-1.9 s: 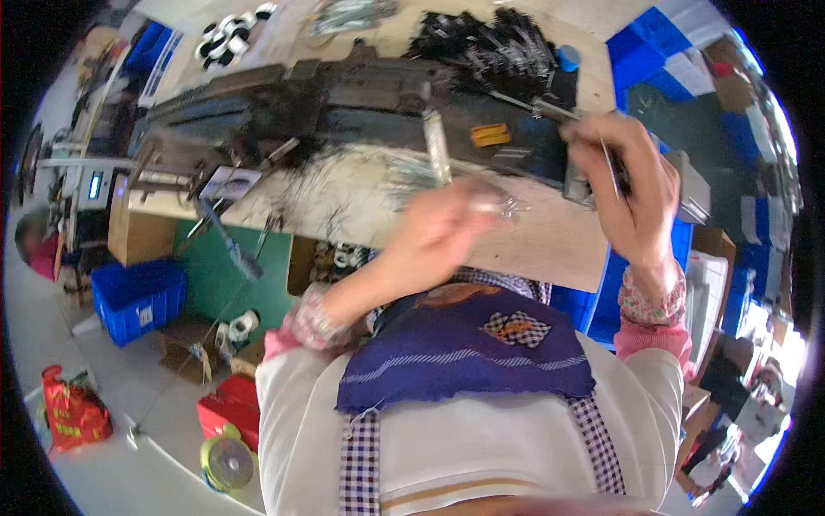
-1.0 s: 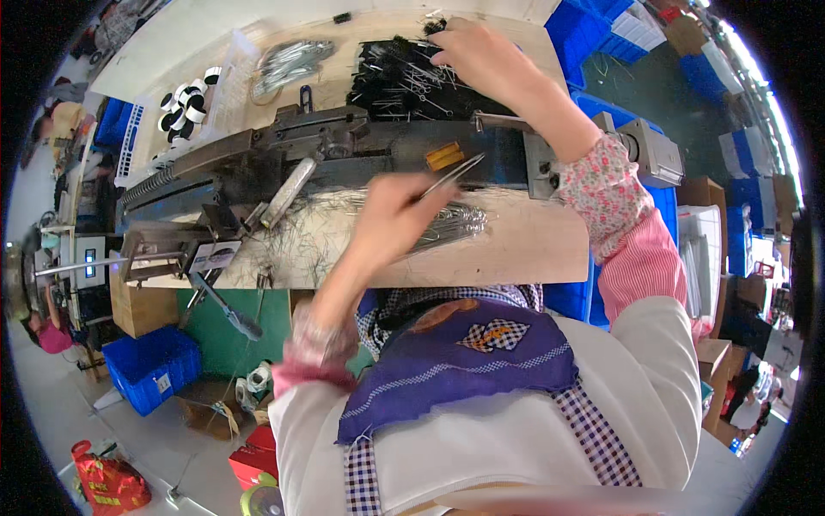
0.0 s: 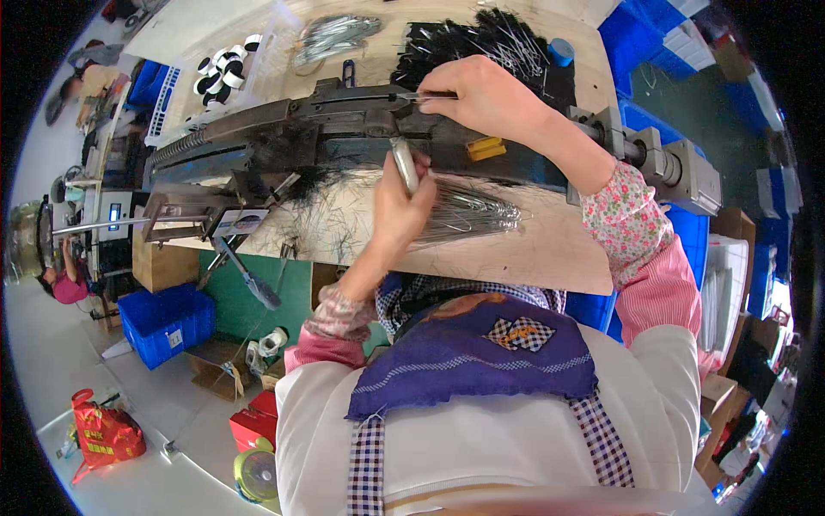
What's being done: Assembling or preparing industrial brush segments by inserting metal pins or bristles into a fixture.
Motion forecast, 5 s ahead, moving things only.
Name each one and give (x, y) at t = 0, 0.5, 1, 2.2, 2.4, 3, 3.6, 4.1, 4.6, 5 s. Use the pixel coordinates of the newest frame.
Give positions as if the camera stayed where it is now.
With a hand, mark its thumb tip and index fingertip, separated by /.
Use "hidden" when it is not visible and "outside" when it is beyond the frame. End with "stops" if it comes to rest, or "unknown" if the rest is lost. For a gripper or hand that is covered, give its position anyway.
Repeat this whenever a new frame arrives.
yellow slotted holder: (486, 148) (484, 133) (583, 189) (469, 102) (467, 99) (447, 101) (418, 135) (389, 173) (552, 142) (569, 171)
flat gray metal plate: (423, 95) (516, 128) (608, 180) (490, 69) (480, 67) (558, 121) (377, 252) (439, 153) (594, 136) (606, 162)
cutter lever with blue-gray grip: (262, 292) (262, 292) (262, 292) (262, 292) (262, 292) (262, 292) (262, 292) (239, 293) (258, 286) (258, 286)
looped metal brush wire: (432, 97) (462, 106) stops
bunch of black bristles: hidden (289, 183) (515, 115) (451, 94) (452, 98) (454, 111) hidden hidden hidden hidden
left hand: (436, 163)/(436, 161) (275, 187)/(295, 188) (515, 121)/(518, 147) (453, 104)/(476, 126) (439, 92)/(496, 97) (416, 101)/(462, 86) (375, 250)/(347, 212) (245, 293)/(218, 287) (286, 264)/(259, 261) (279, 193)/(297, 192)
right hand: (426, 104)/(424, 91) (506, 128)/(499, 119) (591, 180)/(594, 166) (481, 91)/(467, 87) (473, 91)/(463, 92) (537, 128)/(529, 90) (392, 261)/(385, 239) (411, 171)/(408, 148) (562, 129)/(543, 121) (572, 155)/(554, 150)

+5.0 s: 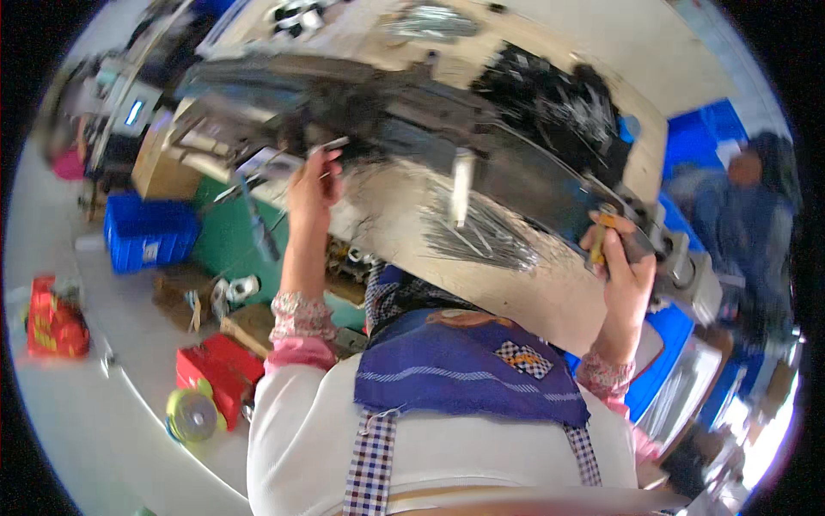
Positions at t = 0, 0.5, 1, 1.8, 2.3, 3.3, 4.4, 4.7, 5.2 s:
yellow slotted holder: (601, 239) (634, 251) (612, 158) (534, 145) (532, 146) (508, 131) (510, 120) (521, 133) (510, 128)
flat gray metal plate: (635, 244) (672, 262) hidden hidden (538, 137) (526, 241) (532, 140) (531, 108) (530, 130)
bunch of black bristles: (320, 144) (577, 170) (537, 137) (528, 139) stops
left hand: (312, 152)/(331, 157) (561, 173)/(558, 199) (526, 142)/(534, 164) (495, 123)/(559, 142) (475, 119)/(554, 133) (448, 102)/(528, 131) (451, 109)/(525, 133) (455, 108)/(528, 129) (457, 111)/(514, 138)
right hand: (610, 227)/(594, 215) (646, 237)/(629, 228) (632, 164)/(629, 145) (555, 132)/(545, 123) (564, 145)/(559, 133) (536, 251)/(540, 240) (533, 155)/(531, 140) (554, 120)/(553, 109) (546, 157)/(551, 140)

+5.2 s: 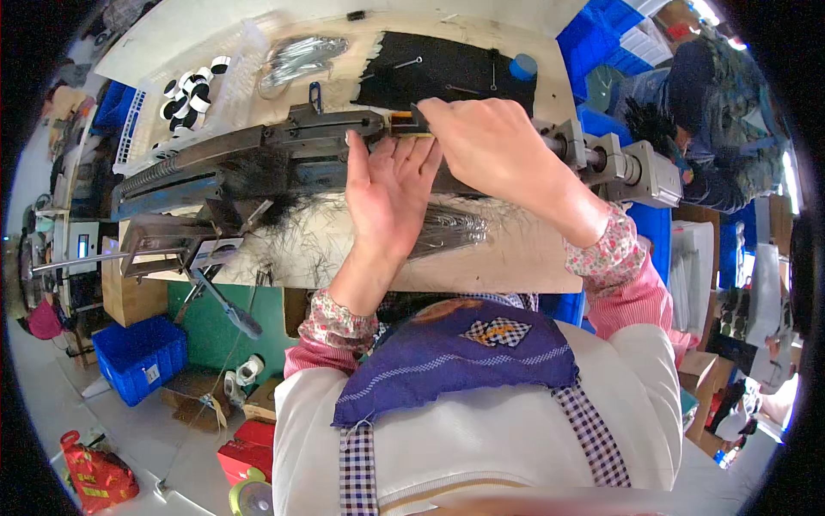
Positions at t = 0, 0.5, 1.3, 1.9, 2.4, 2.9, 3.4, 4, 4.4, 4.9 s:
yellow slotted holder: (405, 123) (422, 137) (430, 168) (430, 168) (430, 168) (430, 168) (430, 168) (430, 168) (429, 161) (494, 219)
flat gray metal plate: (420, 116) (482, 143) (568, 193) (472, 125) (459, 153) (442, 132) (423, 109) (397, 123) (453, 155) (523, 203)
cutter lever with blue-gray grip: (244, 321) (244, 321) (200, 345) (236, 332) (236, 332) (236, 332) (236, 332) (236, 332) (234, 315) (248, 310)
looped metal brush wire: hidden hidden (525, 201) (394, 200) (248, 215) (485, 148) (433, 112) (436, 119) stops
left hand: (349, 131)/(410, 130) (401, 133)/(422, 131) (209, 331)/(180, 335) (385, 206)/(398, 213) (248, 224)/(264, 225) (472, 162)/(466, 164) (369, 159)/(374, 144) (401, 197)/(381, 179) (225, 309)/(216, 302) (252, 211)/(271, 211)
right hand: (445, 133)/(443, 116) (469, 181)/(464, 165) (584, 176)/(582, 171) (484, 133)/(478, 123) (478, 142)/(471, 136) (487, 124)/(489, 103) (414, 122)/(408, 106) (413, 130)/(401, 116) (435, 153)/(442, 141) (491, 197)/(505, 193)

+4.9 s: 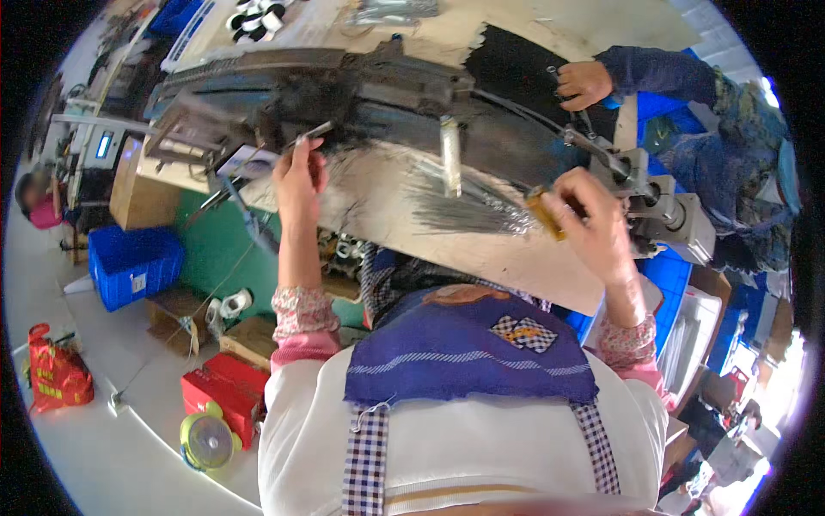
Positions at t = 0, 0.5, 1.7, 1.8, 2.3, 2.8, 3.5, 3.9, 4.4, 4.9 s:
yellow slotted holder: (545, 213) (636, 201) (512, 102) (516, 107) (525, 134) (513, 104) (493, 95) (505, 99) (504, 98) (498, 105)
flat gray metal plate: (576, 206) (668, 195) (529, 76) (525, 77) hidden hidden hidden hidden (493, 105) (499, 95)
bunch of black bristles: (304, 135) (575, 134) (507, 94) (518, 104) stops
small black cylinder: outside outside outside outside (596, 38) (725, 172) hidden hidden hidden hidden
left hand: (298, 137)/(317, 143) (561, 142)/(558, 164) (499, 98)/(533, 117) (483, 92)/(531, 100) (500, 131)/(539, 129) (485, 85)/(532, 105) (480, 75)/(516, 93) (465, 74)/(526, 101) (461, 93)/(534, 107) (446, 84)/(518, 95)
right hand: (548, 191)/(562, 192) (638, 179)/(636, 178) (522, 96)/(511, 96) (520, 92)/(512, 97) outside (695, 172)/(695, 150) (656, 248)/(662, 233) (691, 241)/(701, 225) (531, 122)/(524, 110) (523, 103)/(517, 94)

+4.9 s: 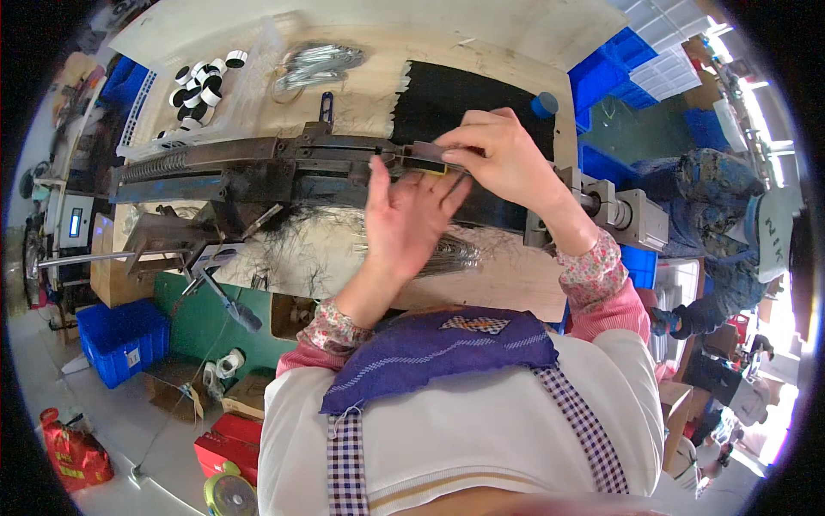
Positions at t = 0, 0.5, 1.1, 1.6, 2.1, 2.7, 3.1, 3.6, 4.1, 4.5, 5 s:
yellow slotted holder: (427, 163) (422, 160) hidden hidden (424, 167) (425, 159) (424, 163) (451, 180) (473, 195) stops
flat gray metal plate: (427, 152) (423, 155) hidden hidden (423, 157) (434, 149) (446, 147) (468, 221) (479, 265) (476, 244) (470, 212)
cutter lever with blue-gray grip: (244, 315) (244, 315) (244, 315) (244, 315) (244, 315) (244, 315) (244, 315) (244, 315) (244, 315) (205, 331) (233, 330)
looped metal brush wire: hidden hidden hidden hidden hidden hidden hidden hidden hidden (524, 255) (458, 249)
left hand: (373, 155)/(444, 148) (367, 157)/(434, 156) (348, 167)/(405, 152) (356, 161)/(422, 161) (360, 172)/(423, 166) (364, 159)/(429, 154) (364, 168)/(420, 170) (373, 151)/(414, 172) (449, 218)/(464, 206) (212, 320)/(173, 324) (414, 294)/(402, 251)
right hand: (451, 155)/(444, 146) (449, 159)/(441, 150) (422, 181)/(421, 172) (436, 172)/(431, 159) (451, 160)/(444, 154) (458, 153)/(449, 142) (465, 167)/(465, 147) (445, 172)/(445, 158) (493, 267)/(493, 262) (569, 248)/(571, 244) (490, 249)/(487, 244)

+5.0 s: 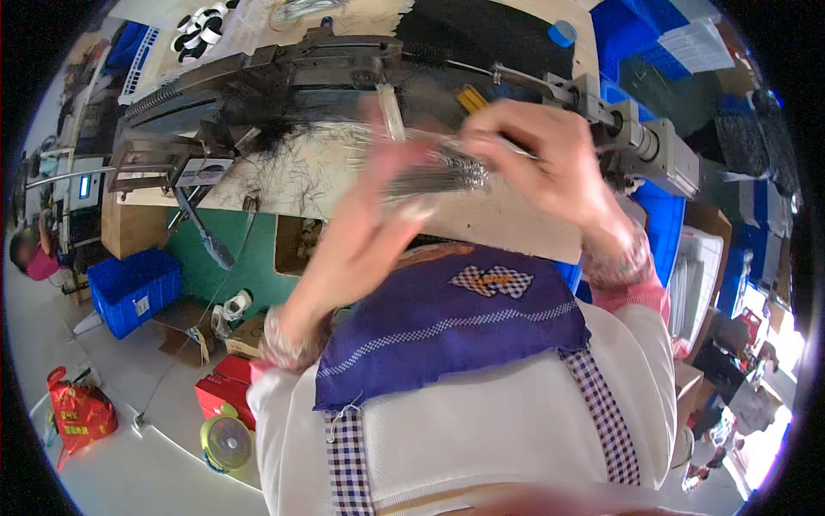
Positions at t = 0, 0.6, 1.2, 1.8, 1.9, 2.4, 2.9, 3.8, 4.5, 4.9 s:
flat gray metal plate: (474, 125) (461, 76) hidden hidden hidden hidden (443, 45) (389, 62) (430, 135) hidden
silver clamp lever: (391, 114) (391, 114) (391, 114) (391, 114) (391, 114) (391, 114) (354, 105) (291, 95) (376, 123) (376, 123)
cutter lever with blue-gray grip: (218, 250) (218, 250) (218, 250) (218, 250) (218, 250) (218, 250) (218, 250) (218, 250) (218, 250) (233, 229)
looped metal brush wire: (451, 62) (440, 63) (452, 23) (537, 60) (525, 58) hidden hidden hidden hidden hidden
looped metal brush wire: (445, 139) (362, 100) (433, 149) (397, 169) (360, 189) (488, 122) (421, 45) (402, 65) (436, 63) (436, 63)
left hand: (395, 193)/(384, 146) (388, 96)/(409, 120) (445, 160)/(452, 168) (399, 182)/(414, 188) (362, 192)/(380, 199) (478, 131)/(475, 145) (393, 48)/(394, 47) (271, 70)/(311, 95) (322, 169)/(296, 147) (213, 227)/(216, 217)
right hand: (484, 141)/(481, 137) (487, 83)/(474, 69) (483, 46)/(497, 42) (540, 73)/(557, 85) (527, 71)/(546, 82) (510, 28)/(525, 38) (436, 57)/(436, 44) (404, 67)/(398, 57) (438, 126)/(433, 112) (469, 95)/(486, 78)

